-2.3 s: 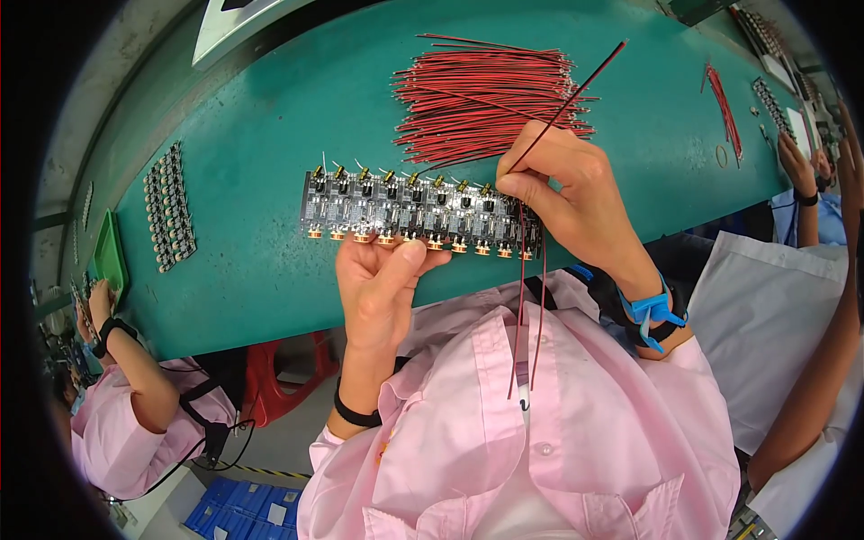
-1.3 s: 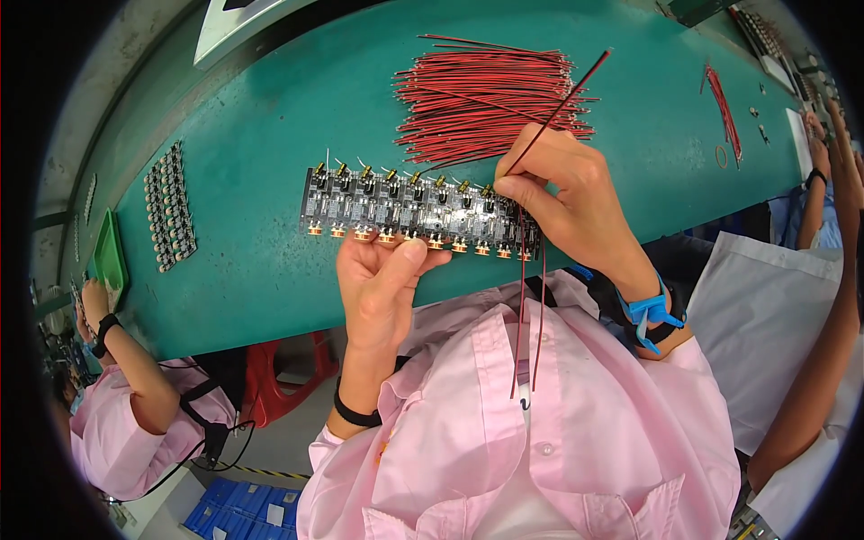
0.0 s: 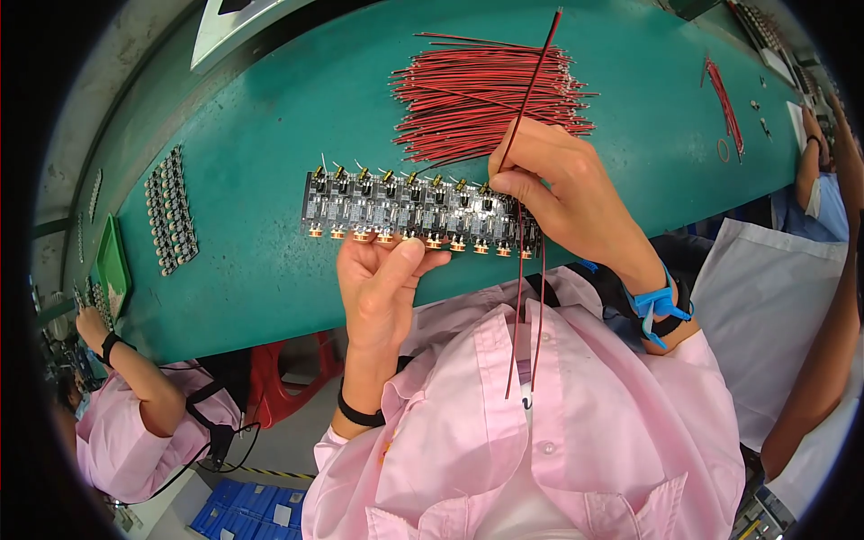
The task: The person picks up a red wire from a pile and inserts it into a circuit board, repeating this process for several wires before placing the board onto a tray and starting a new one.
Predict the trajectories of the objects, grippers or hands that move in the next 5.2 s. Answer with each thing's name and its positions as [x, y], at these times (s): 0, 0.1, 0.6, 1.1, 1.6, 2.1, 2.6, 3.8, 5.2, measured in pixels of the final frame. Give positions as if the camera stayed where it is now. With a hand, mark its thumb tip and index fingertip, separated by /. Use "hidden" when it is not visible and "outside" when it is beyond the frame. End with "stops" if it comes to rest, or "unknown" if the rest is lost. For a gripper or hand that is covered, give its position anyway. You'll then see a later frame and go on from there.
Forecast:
black circuit board strip: [421, 212] [421, 212] [421, 210] [420, 209] [425, 211] [422, 208] [415, 221] [422, 236] [423, 234]
red wire: [528, 94] [530, 93] [534, 93] [554, 96] [559, 99] [535, 83] [545, 104] [543, 90] [542, 109]
left hand: [415, 243]/[405, 213] [415, 242]/[405, 212] [415, 243]/[405, 213] [418, 241]/[408, 215] [425, 243]/[417, 215] [424, 241]/[416, 216] [415, 255]/[408, 229] [428, 272]/[421, 238] [422, 270]/[415, 236]

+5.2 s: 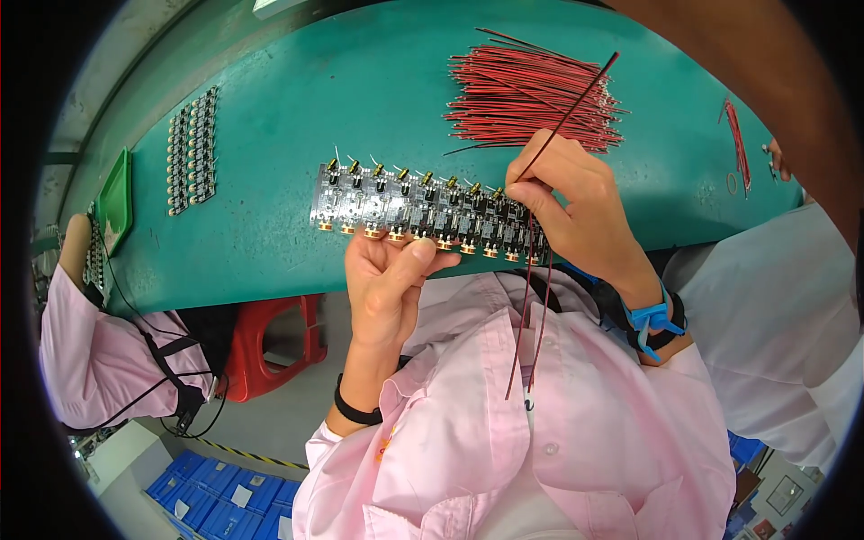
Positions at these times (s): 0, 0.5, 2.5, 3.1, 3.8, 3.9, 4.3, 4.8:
black circuit board strip: [431, 211] [429, 208] [455, 166] [453, 166] stops
red wire: [566, 119] [559, 121] [605, 146] [603, 150] [607, 151] [606, 150] [606, 173] [592, 183]
left hand: [425, 245]/[421, 212] [419, 238]/[414, 208] [434, 175]/[427, 164] stops
right hand: [523, 186]/[528, 186] [520, 192]/[526, 189] [525, 200]/[536, 206] [523, 202]/[534, 205] [525, 199]/[534, 202] [525, 199]/[534, 201] [521, 200]/[531, 203] [523, 197]/[529, 195]

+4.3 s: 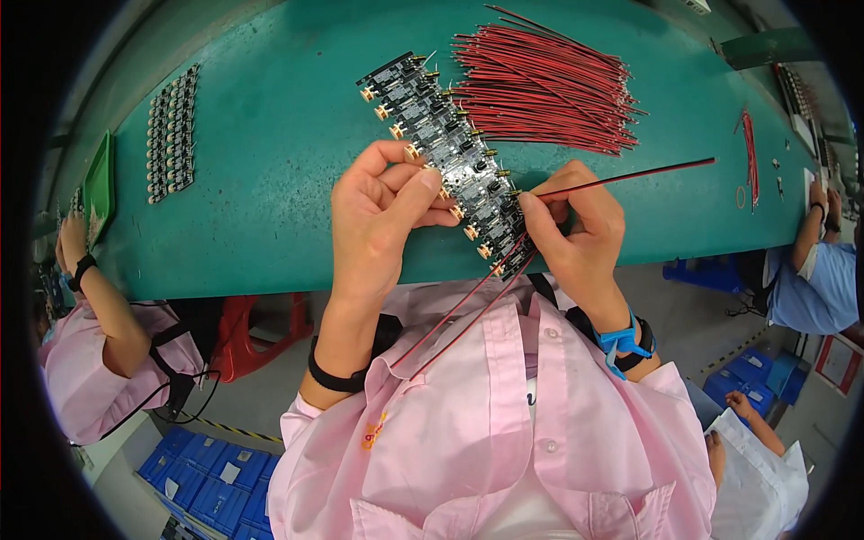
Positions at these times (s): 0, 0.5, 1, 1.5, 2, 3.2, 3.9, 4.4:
red wire: [621, 178] [605, 187] [559, 264] [449, 282] [447, 286] hidden [473, 284] [467, 282]
red wire: hidden hidden hidden hidden hidden [617, 183] [632, 158] [625, 134]
right hand: [527, 198]/[537, 202] [529, 195]/[535, 194] [529, 213]/[532, 205] [573, 171]/[576, 159] [628, 131]/[627, 134] [576, 188]/[576, 184] [581, 185]/[585, 184] [580, 191]/[588, 192]

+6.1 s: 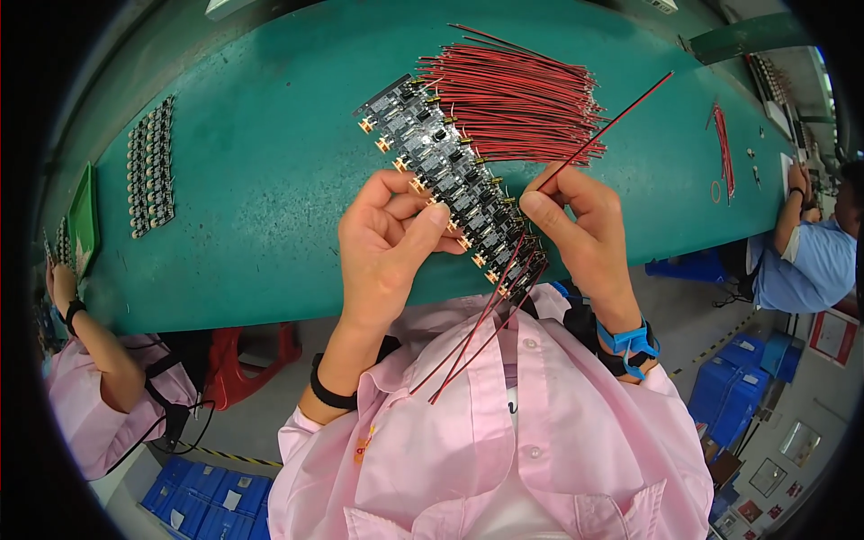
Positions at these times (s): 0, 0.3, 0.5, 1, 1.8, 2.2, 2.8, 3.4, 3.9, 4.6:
black circuit board strip: [458, 181] [458, 181] [459, 182] [459, 181] [458, 180] [455, 179] [443, 185] [420, 184] [416, 186] [409, 181]
red wire: [477, 323] [478, 322] [480, 322] [483, 320] [487, 322] [486, 323] [459, 313] [434, 300] [431, 299] [425, 294]
red wire: [603, 131] [605, 131] [604, 131] [613, 153] [607, 163] [589, 197] [408, 269] [386, 258] [382, 263] [375, 259]
right hand: [528, 200]/[535, 208] [529, 200]/[537, 204] [528, 200]/[535, 205] [527, 202]/[534, 198] [531, 204]/[535, 200] [520, 210]/[528, 208] [560, 174]/[550, 158] [602, 132]/[602, 124] [595, 191]/[593, 187] [584, 189]/[587, 185]

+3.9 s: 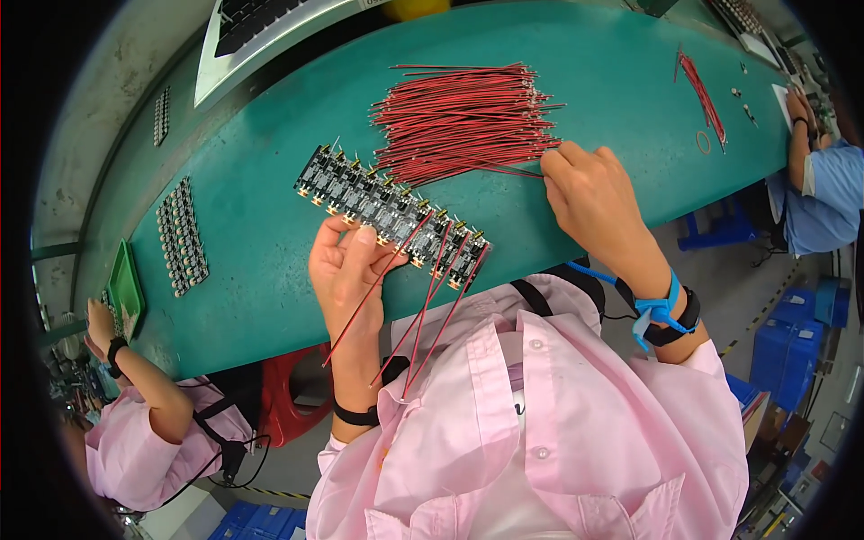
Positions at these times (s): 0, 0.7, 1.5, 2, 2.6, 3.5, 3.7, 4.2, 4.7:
black circuit board strip: [393, 215] [387, 212] [399, 211] [407, 211] [409, 209] [412, 206] [410, 205] [417, 204] [422, 203]
red wire: [425, 308] [419, 304] [435, 308] [451, 311] [454, 311] [461, 313] [460, 312] [472, 313] [476, 316]
red wire: [378, 283] [371, 281] [384, 285] [402, 295] [407, 294] [419, 301] [419, 301] [437, 304] [446, 307]
red wire: [486, 166] [483, 173] [550, 108] [557, 104] [564, 126] [542, 123] [539, 123] [500, 97] [498, 104]
left hand: [369, 227]/[358, 218] [360, 224]/[349, 213] [376, 224]/[364, 211] [388, 229]/[377, 213] [392, 229]/[382, 214] [401, 228]/[387, 214] [401, 228]/[389, 216] [413, 230]/[399, 215] [421, 228]/[406, 214]
right hand: [565, 177]/[561, 174] [554, 179]/[553, 174] [534, 198]/[531, 193] [532, 185]/[535, 182] [536, 186]/[532, 187] [534, 188]/[541, 189] [532, 191]/[540, 189] [481, 182]/[492, 188] [475, 189]/[488, 194]

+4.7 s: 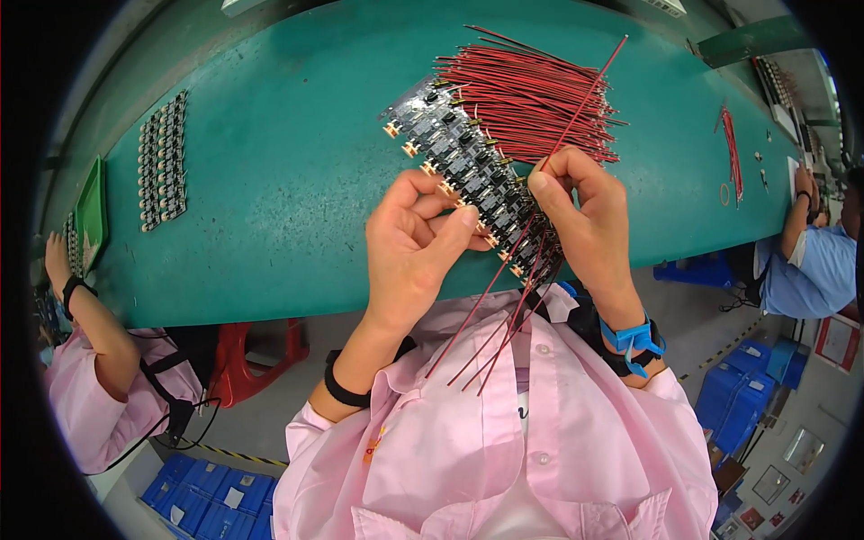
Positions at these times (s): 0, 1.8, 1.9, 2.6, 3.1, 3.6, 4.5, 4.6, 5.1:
red wire: [513, 316] [523, 312] [523, 312] [523, 314] [524, 312] [525, 313] [488, 311] stops
red wire: [481, 300] [491, 298] [492, 298] [493, 298] [496, 300] [495, 300] [440, 283] stops
red wire: [585, 103] [595, 102] [595, 102] [592, 103] [601, 105] [608, 129] [395, 233] [400, 235] [398, 241]
right hand: [536, 180]/[545, 188] [534, 174]/[550, 187] [534, 174]/[550, 187] [534, 174]/[549, 187] [534, 174]/[548, 185] [533, 185]/[542, 186] [607, 142]/[601, 123] [611, 126]/[608, 112] [625, 141]/[631, 139]

